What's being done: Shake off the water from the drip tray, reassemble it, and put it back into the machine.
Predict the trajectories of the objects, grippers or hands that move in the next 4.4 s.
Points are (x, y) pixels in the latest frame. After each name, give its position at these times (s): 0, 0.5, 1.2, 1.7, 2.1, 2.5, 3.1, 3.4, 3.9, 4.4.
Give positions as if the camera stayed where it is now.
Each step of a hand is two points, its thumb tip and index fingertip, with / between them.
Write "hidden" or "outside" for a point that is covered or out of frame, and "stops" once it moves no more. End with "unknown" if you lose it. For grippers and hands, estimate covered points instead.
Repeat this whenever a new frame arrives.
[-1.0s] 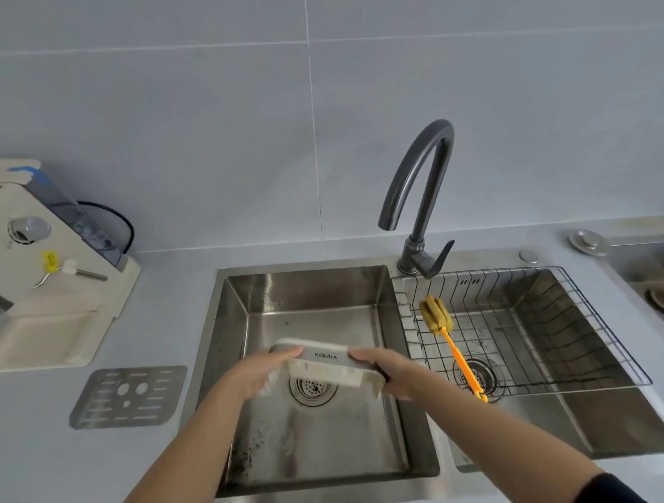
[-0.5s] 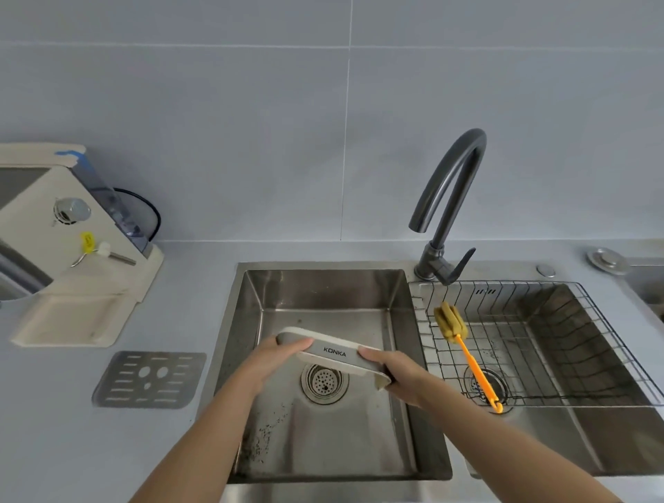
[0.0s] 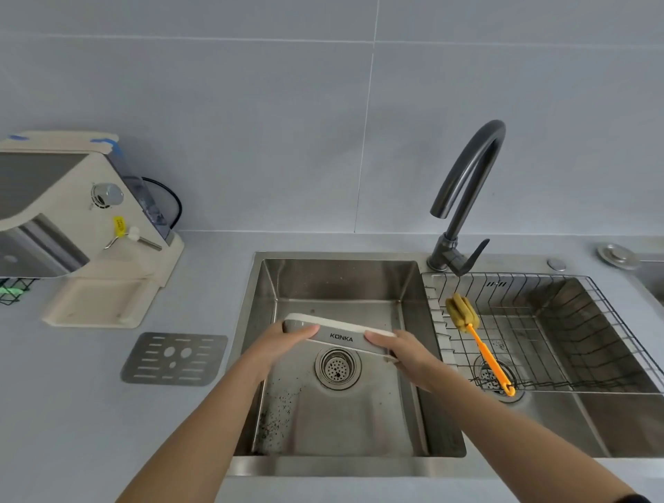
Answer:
cream plastic drip tray with red float: (338, 338) (347, 331) (242, 405) (108, 433) (117, 444) stops
slotted metal drip grate: (174, 359) (174, 359) (174, 359) (174, 359) (174, 359) (174, 359) (176, 358) (179, 358) (172, 358) (161, 349)
left hand: (322, 326)/(311, 321) (298, 329)/(297, 311) (189, 425)/(187, 396) (47, 454)/(61, 426) (58, 461)/(64, 441) (68, 434)/(34, 432) (138, 383)/(157, 329) (141, 381)/(160, 332) (139, 385)/(152, 332) (116, 367)/(118, 344)
right hand: (361, 337)/(370, 349) (375, 348)/(394, 296) (287, 392)/(290, 357) (150, 429)/(175, 387) (159, 445)/(189, 404) (165, 420)/(203, 380) (195, 383)/(213, 337) (196, 379)/(217, 331) (193, 381)/(213, 333) (177, 356)/(217, 325)

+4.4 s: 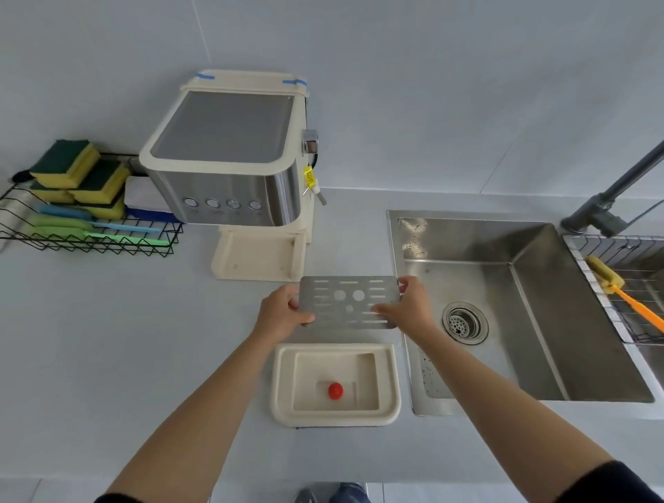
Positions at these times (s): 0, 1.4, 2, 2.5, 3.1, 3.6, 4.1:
cream plastic drip tray with red float: (335, 385) (335, 385) (336, 384) (316, 353) (260, 285) (254, 273) (257, 266)
slotted metal drip grate: (349, 302) (336, 379) (335, 380) (315, 348) (261, 281) (256, 269) (259, 261)
left hand: (312, 317)/(302, 296) (299, 363)/(274, 357) (291, 368)/(286, 360) (267, 341)/(265, 337) (219, 273)/(218, 278) (219, 260)/(219, 265) (225, 251)/(217, 260)
right hand: (371, 308)/(395, 280) (363, 377)/(392, 341) (380, 370)/(385, 347) (368, 334)/(360, 313) (312, 272)/(300, 263) (303, 264)/(294, 255) (298, 256)/(294, 257)

